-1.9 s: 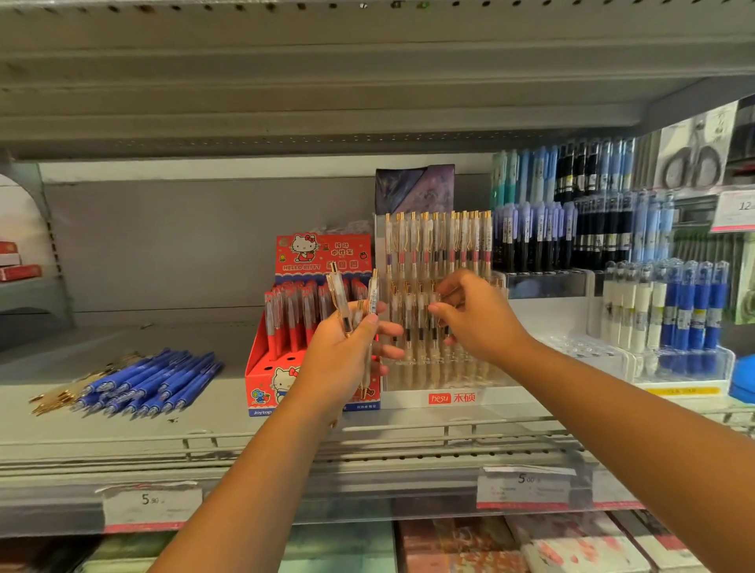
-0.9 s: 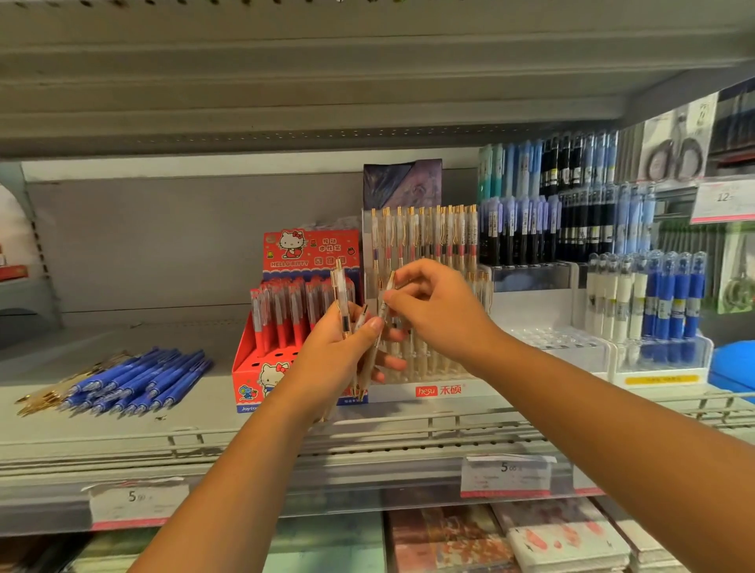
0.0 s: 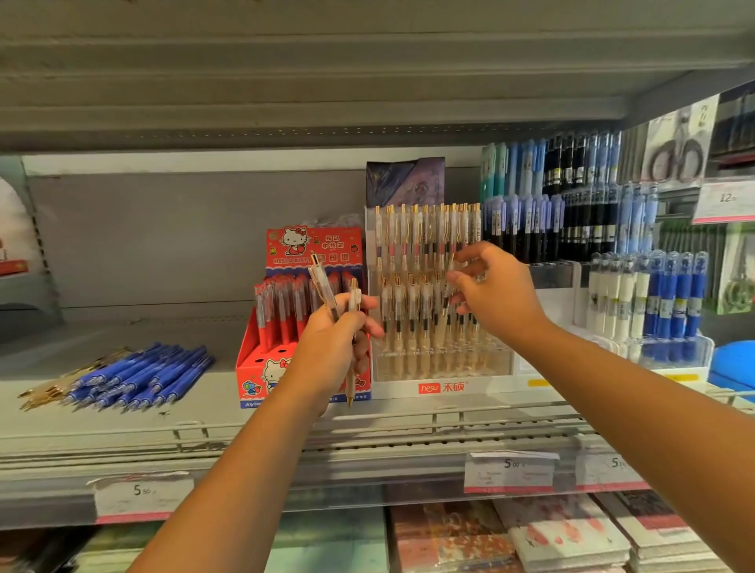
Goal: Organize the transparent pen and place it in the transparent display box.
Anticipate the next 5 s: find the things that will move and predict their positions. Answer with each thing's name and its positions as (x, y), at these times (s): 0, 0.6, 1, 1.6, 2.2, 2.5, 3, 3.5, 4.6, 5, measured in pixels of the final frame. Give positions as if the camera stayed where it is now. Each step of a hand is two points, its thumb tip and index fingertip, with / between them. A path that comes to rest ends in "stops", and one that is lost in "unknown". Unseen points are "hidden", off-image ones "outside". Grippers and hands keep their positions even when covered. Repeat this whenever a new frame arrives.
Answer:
transparent pen with gold trim: (445, 301) (437, 323) (435, 327) hidden hidden hidden hidden hidden hidden hidden
transparent pen with gold trim: (353, 340) (365, 342) (369, 346) (391, 338) (462, 295) (459, 304) (452, 323) hidden hidden hidden
transparent pen with gold trim: (334, 310) (343, 317) (342, 318) (348, 321) (354, 324) (377, 328) (389, 335) (398, 335) (467, 319) (468, 325)
left hand: (359, 316)/(377, 305) (378, 316)/(380, 312) (380, 317)/(378, 311) (379, 315)/(383, 312) (361, 328)/(361, 328) (382, 328)/(383, 331) (399, 344)/(394, 327) (394, 342)/(407, 323) (437, 335)/(441, 264) (436, 332)/(441, 261)
right hand: (450, 270)/(454, 257) (432, 295)/(441, 283) (429, 278)/(436, 268) (398, 297)/(388, 290) (470, 256)/(473, 241) (459, 271)/(461, 258) (449, 291)/(451, 281) (416, 300)/(412, 279) (464, 281)/(466, 267) (465, 293)/(465, 277)

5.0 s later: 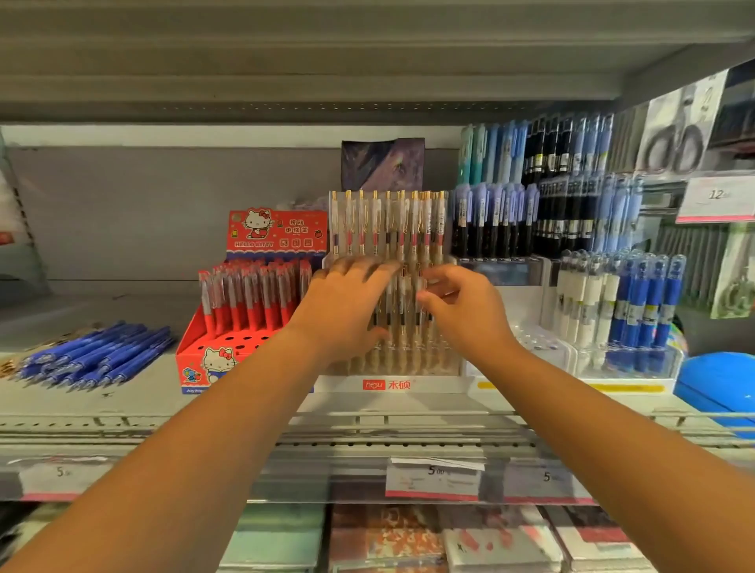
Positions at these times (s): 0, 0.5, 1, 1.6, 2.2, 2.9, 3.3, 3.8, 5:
bunch of transparent pens: (21, 358) (21, 358) (21, 358) (21, 358) (43, 359) (20, 360) (28, 363) (3, 361) (17, 338)
transparent pen with gold trim: hidden hidden hidden hidden hidden (64, 366) (62, 363) (70, 358) (79, 295)
left hand: (386, 328)/(396, 253) (280, 341)/(277, 290) outside (8, 342)/outside (70, 349)/(49, 350) (53, 349)/(33, 358) (55, 348)/(59, 351) (59, 351)/(13, 363) (30, 343)/(33, 346)
right hand: (418, 289)/(421, 271) (317, 323)/(308, 293) (31, 352)/(51, 330) (25, 330)/(28, 335) (68, 340)/(69, 349) (58, 352)/(79, 354) (64, 346)/(72, 343) (66, 344)/(79, 345) (78, 290)/(87, 295)

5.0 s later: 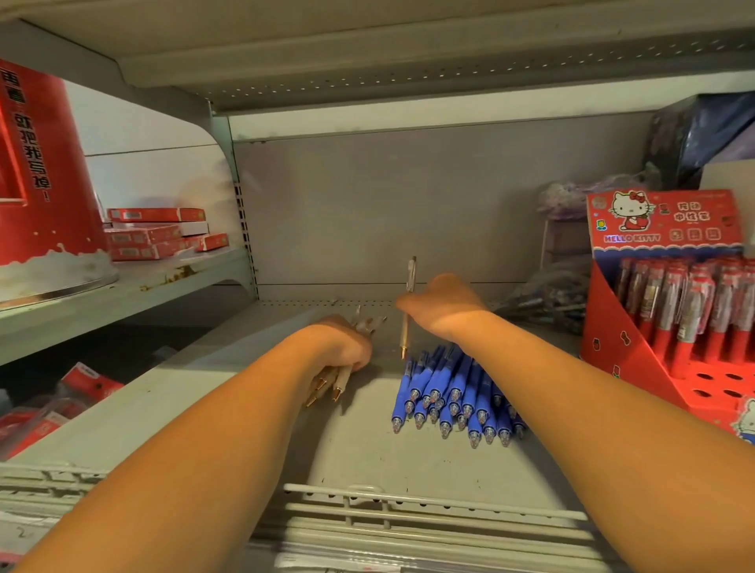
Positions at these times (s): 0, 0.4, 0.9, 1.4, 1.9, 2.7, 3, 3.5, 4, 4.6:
bunch of transparent pens: (342, 360) (358, 317) (469, 278) outside outside outside outside outside outside outside
transparent pen with gold trim: (408, 307) (429, 261) (595, 256) hidden hidden outside outside outside hidden hidden
left hand: (348, 365)/(348, 369) (368, 319)/(369, 313) (493, 282)/(486, 255) unknown
right hand: (401, 301)/(425, 307) (427, 265)/(418, 271) (589, 229)/(546, 221) unknown

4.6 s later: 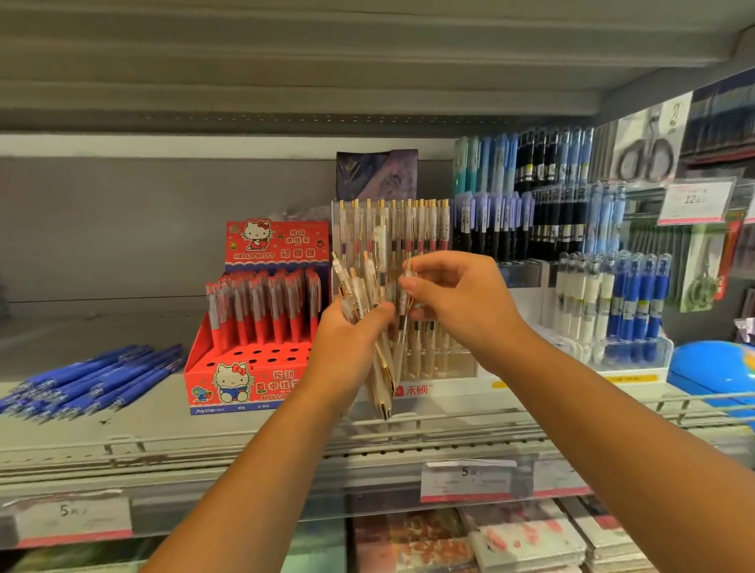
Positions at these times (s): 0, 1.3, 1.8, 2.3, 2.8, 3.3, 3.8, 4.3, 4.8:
bunch of transparent pens: (370, 325) (370, 321) (374, 320) (331, 317) (305, 321) (310, 325) (321, 329) (329, 331) (305, 320)
transparent pen with gold trim: (402, 325) (457, 320) hidden hidden hidden hidden hidden hidden hidden
transparent pen with gold trim: hidden hidden (404, 275) (398, 277) (358, 298) (349, 328) hidden hidden hidden
transparent pen with gold trim: hidden hidden hidden hidden hidden hidden hidden (359, 325) (383, 301)
left hand: (390, 302)/(391, 294) (386, 305)/(383, 300) (405, 301)/(389, 271) (349, 301)/(347, 280) (323, 297)/(323, 289) (327, 300)/(323, 283) (348, 310)/(345, 287) (359, 311)/(360, 291) (322, 293)/(319, 292)
right hand: (405, 280)/(400, 266) (456, 291)/(459, 278) (407, 255)/(414, 238) (407, 247)/(407, 237) (362, 273)/(364, 239) (346, 309)/(350, 290) (362, 293)/(354, 279) (360, 294)/(359, 288) (403, 260)/(396, 247)

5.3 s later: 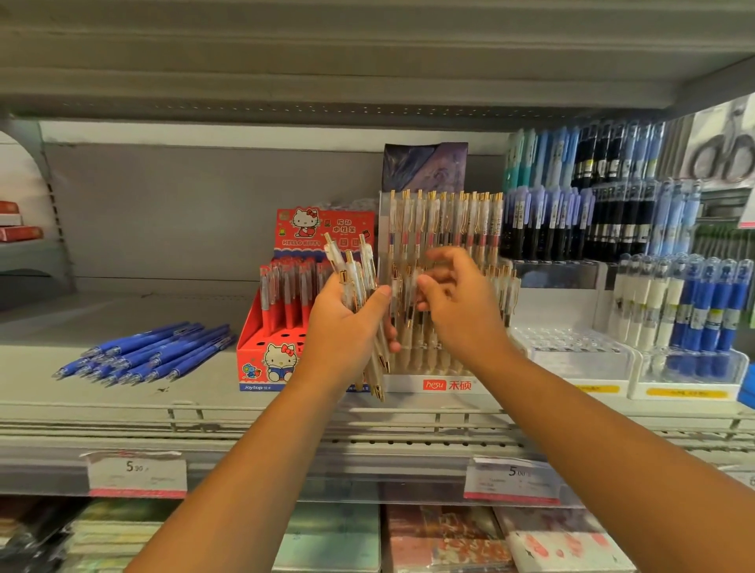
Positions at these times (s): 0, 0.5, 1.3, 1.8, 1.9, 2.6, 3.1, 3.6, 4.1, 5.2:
transparent pen with gold trim: hidden hidden (426, 301) (441, 287) (443, 288) (421, 320) hidden hidden hidden hidden
transparent pen with gold trim: hidden hidden hidden hidden hidden hidden (393, 342) (405, 332) (457, 290) hidden
left hand: (385, 285)/(384, 282) (395, 292)/(390, 281) (400, 290)/(391, 278) (389, 287)/(385, 280) (389, 291)/(388, 282) (394, 293)/(393, 284) (405, 296)/(400, 287) (396, 290)/(396, 281) (396, 290)/(396, 283) (403, 294)/(404, 294)
right hand: (422, 273)/(420, 254) (415, 292)/(406, 274) (436, 271)/(449, 249) (453, 269)/(464, 231) (459, 268)/(467, 228) (420, 301)/(423, 274) (412, 297)/(419, 274) (395, 324)/(406, 276) (456, 270)/(481, 238) (420, 303)/(419, 278)

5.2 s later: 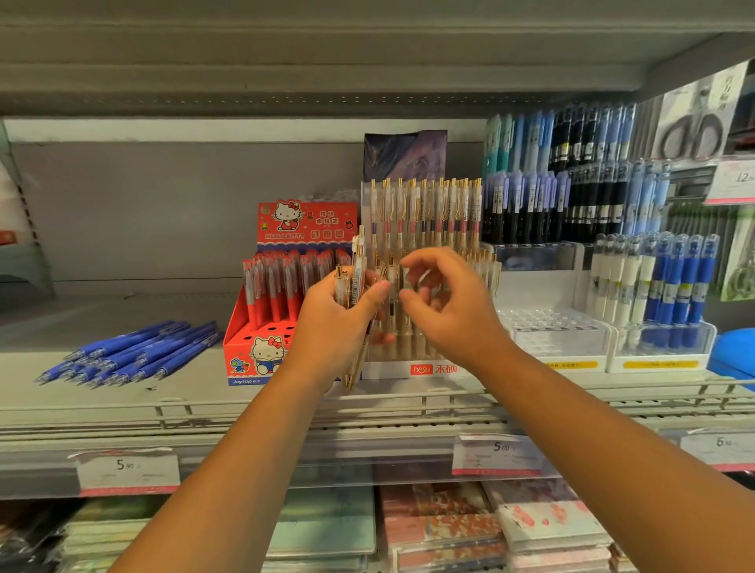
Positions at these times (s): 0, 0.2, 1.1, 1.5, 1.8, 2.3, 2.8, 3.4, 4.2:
bunch of transparent pens: (353, 310) (353, 308) (350, 311) (357, 307) (365, 310) (370, 312) (374, 313) (368, 311) (372, 315)
transparent pen with gold trim: hidden (374, 329) (453, 277) (447, 281) (447, 306) (455, 302) hidden hidden hidden
transparent pen with gold trim: hidden hidden hidden hidden hidden hidden (392, 309) (476, 271) (461, 307)
left hand: (386, 281)/(387, 281) (385, 282)/(386, 280) (382, 268)/(382, 289) (370, 274)/(382, 273) (376, 282)/(385, 274) (379, 280)/(378, 273) (392, 286)/(393, 280) (381, 284)/(388, 282) (391, 291)/(397, 281)
right hand: (402, 290)/(401, 265) (384, 309)/(380, 273) (454, 245)/(475, 221) (442, 254)/(459, 230) (425, 271)/(438, 261) (450, 261)/(447, 252) (398, 271)/(401, 246) (483, 239)/(495, 216) (443, 278)/(453, 262)

